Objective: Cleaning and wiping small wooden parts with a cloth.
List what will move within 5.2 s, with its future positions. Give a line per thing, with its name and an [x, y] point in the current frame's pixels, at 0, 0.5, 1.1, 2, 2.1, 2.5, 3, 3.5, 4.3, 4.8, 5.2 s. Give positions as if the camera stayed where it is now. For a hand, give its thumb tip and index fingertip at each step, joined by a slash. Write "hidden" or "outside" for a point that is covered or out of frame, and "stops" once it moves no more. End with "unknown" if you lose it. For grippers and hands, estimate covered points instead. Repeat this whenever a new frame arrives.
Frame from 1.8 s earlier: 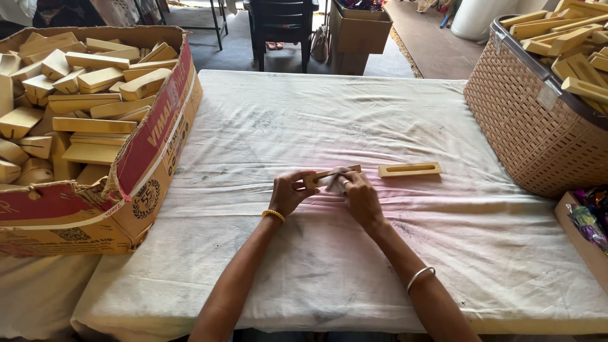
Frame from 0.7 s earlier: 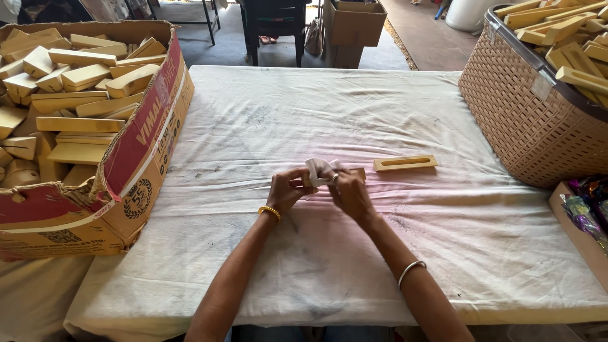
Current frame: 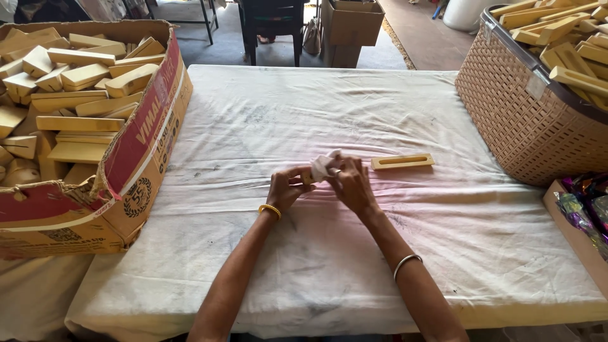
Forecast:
slotted wooden handle: [331, 173] [330, 172] [331, 171] [328, 171] [332, 166] [324, 171] [330, 166] [328, 166] [320, 164] [316, 169] [310, 169]
small white cloth: [325, 165] [343, 163] [346, 161] [342, 163] [361, 159] [337, 165] [355, 154] [353, 157] [358, 148] [338, 161] [319, 165]
left hand: [313, 187]/[312, 168] [314, 190]/[313, 169] [312, 190]/[314, 168] [308, 180]/[309, 168] [307, 174]/[310, 169] [307, 176]/[307, 174] [312, 176]/[307, 161] [309, 176]/[308, 163] [296, 162]/[297, 162] [294, 160]/[298, 153] [285, 159]/[285, 146]
right hand: [325, 178]/[325, 171] [329, 182]/[342, 165] [331, 177]/[346, 159] [337, 164]/[344, 156] [358, 162]/[369, 150] [334, 169]/[327, 158] [356, 157]/[359, 149] [354, 162]/[352, 156] [359, 154]/[371, 135] [339, 170]/[339, 154] [321, 177]/[317, 156]

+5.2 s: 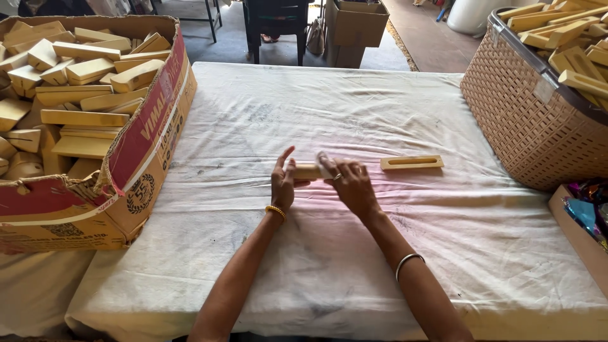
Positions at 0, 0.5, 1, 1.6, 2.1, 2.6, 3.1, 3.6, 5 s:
slotted wooden handle: [316, 171] [316, 173] [294, 162] [312, 165] [311, 153] [336, 169] [339, 172] [308, 164] [329, 165]
small white cloth: [326, 167] [335, 170] [327, 171] [342, 176] [311, 175] [357, 166] [364, 169] [330, 166] [319, 181]
left hand: [292, 160]/[292, 146] [292, 158]/[300, 150] [300, 159]/[304, 156] [327, 173]/[325, 156] [296, 159]/[305, 146] [326, 174]/[334, 168] [331, 178]/[336, 167] [285, 159]/[309, 159] [302, 169]/[326, 180]
right hand: [327, 179]/[324, 157] [333, 176]/[337, 170] [327, 180]/[326, 164] [341, 170]/[334, 170] [316, 190]/[311, 177] [350, 160]/[355, 156] [358, 161]/[361, 159] [329, 178]/[335, 164] [315, 189]/[309, 174]

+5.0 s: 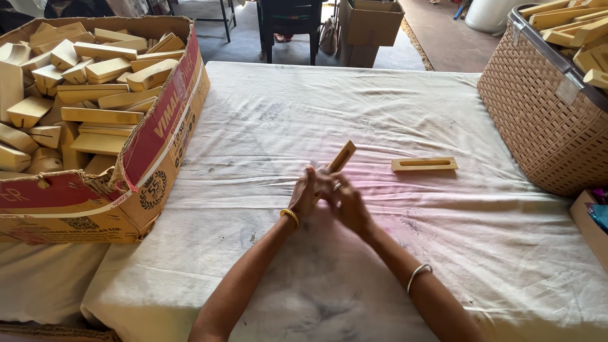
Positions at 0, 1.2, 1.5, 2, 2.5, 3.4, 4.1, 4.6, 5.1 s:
slotted wooden handle: [335, 165] [342, 168] [341, 167] [341, 174] [320, 160] [336, 172] [321, 165] [309, 158] [293, 156]
small white cloth: [325, 181] [350, 173] [349, 174] [370, 158] [328, 170] [354, 149] [366, 157] [346, 184] [339, 180]
left hand: [307, 169]/[332, 180] [327, 178]/[335, 164] [328, 177]/[336, 163] [329, 179]/[336, 167] [301, 162]/[318, 158] [335, 188]/[331, 167] [324, 178]/[312, 161] [314, 170]/[302, 157] [312, 166]/[300, 156]
right hand: [320, 189]/[315, 173] [343, 174]/[354, 162] [352, 170]/[362, 162] [361, 163]/[372, 153] [332, 177]/[334, 167] [360, 161]/[358, 140] [380, 157]/[384, 151] [365, 163]/[370, 164] [354, 170]/[358, 165]

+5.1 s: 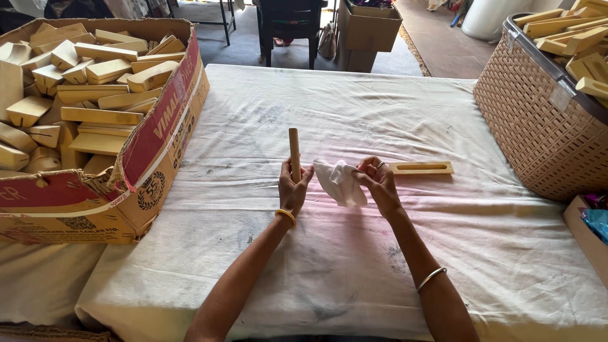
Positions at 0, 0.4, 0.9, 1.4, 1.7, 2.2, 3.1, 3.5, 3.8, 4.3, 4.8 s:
slotted wooden handle: [295, 158] [314, 161] [293, 154] [290, 154] [275, 148] [272, 157] [269, 173] stops
small white cloth: [340, 182] [347, 185] [330, 175] [318, 183] [313, 178] [333, 184] [337, 206] [349, 209] [342, 205] [330, 202] [329, 206]
left hand: [313, 168]/[301, 159] [332, 182]/[322, 165] [309, 165]/[301, 159] [305, 163]/[299, 162] [290, 155]/[285, 157] [279, 165]/[264, 154] [310, 163]/[304, 162] [327, 215]/[332, 182] [330, 190]/[331, 185] [298, 172]/[299, 180] [312, 196]/[321, 190]
right hand: [355, 173]/[359, 168] [359, 171]/[351, 164] [376, 157]/[370, 160] [335, 202]/[339, 182] [337, 195]/[335, 187] [363, 167]/[374, 155] [353, 189]/[358, 175] [353, 183]/[356, 177] [344, 184]/[359, 171] [364, 196]/[366, 175] [348, 193]/[346, 183]

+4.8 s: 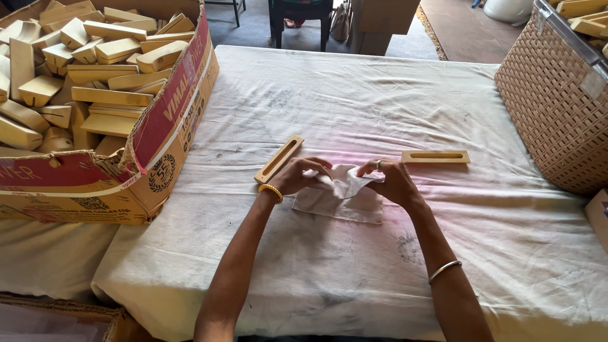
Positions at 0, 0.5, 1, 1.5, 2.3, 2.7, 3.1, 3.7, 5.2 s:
small white cloth: [339, 195] [339, 197] [339, 190] [344, 190] [346, 183] [350, 184] [348, 182] [348, 181] [360, 171]
left hand: [321, 184]/[331, 178] [306, 194]/[316, 189] [319, 175]/[314, 156] [342, 174]/[338, 148] [328, 168]/[338, 146] [338, 171]/[331, 164] [341, 172]/[336, 163] [342, 178]/[338, 172] [293, 161]/[273, 137]
right hand: [359, 182]/[357, 172] [363, 184]/[363, 180] [359, 181]/[361, 178] [348, 170]/[357, 166] [353, 171]/[352, 158] [355, 165]/[350, 161] [355, 162]/[357, 168] [358, 162]/[357, 156] [373, 161]/[369, 162]

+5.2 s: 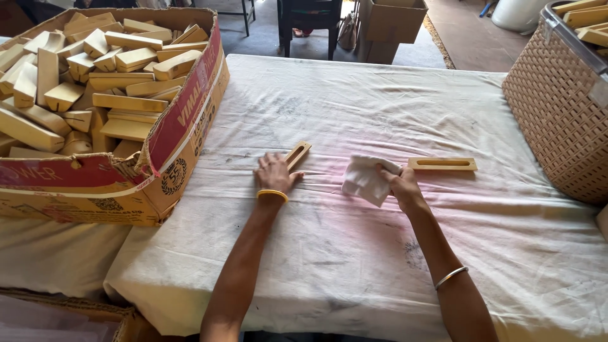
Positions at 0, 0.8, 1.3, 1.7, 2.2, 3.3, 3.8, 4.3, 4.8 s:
slotted wooden handle: [289, 161] [356, 172] [353, 173] [351, 173] [348, 174] [352, 166] [350, 171] [348, 176] [358, 178]
small white cloth: [368, 179] [374, 158] [358, 165] [368, 190] [369, 176] [370, 171] [362, 176] [370, 178] [377, 172]
left hand: [301, 167]/[282, 143] [349, 174]/[345, 183] [331, 156]/[340, 182] [369, 209]/[357, 183] [401, 209]/[406, 198] [367, 204]/[370, 186] [361, 182]/[356, 153] [345, 186]/[342, 169] [344, 186]/[347, 168]
right hand: [381, 168]/[377, 169] [348, 184]/[345, 157] [340, 189]/[335, 166] [369, 178]/[375, 186] [360, 182]/[373, 169] [360, 176]/[375, 164] [362, 179]/[370, 170] [365, 181]/[366, 171] [373, 176]/[371, 170]

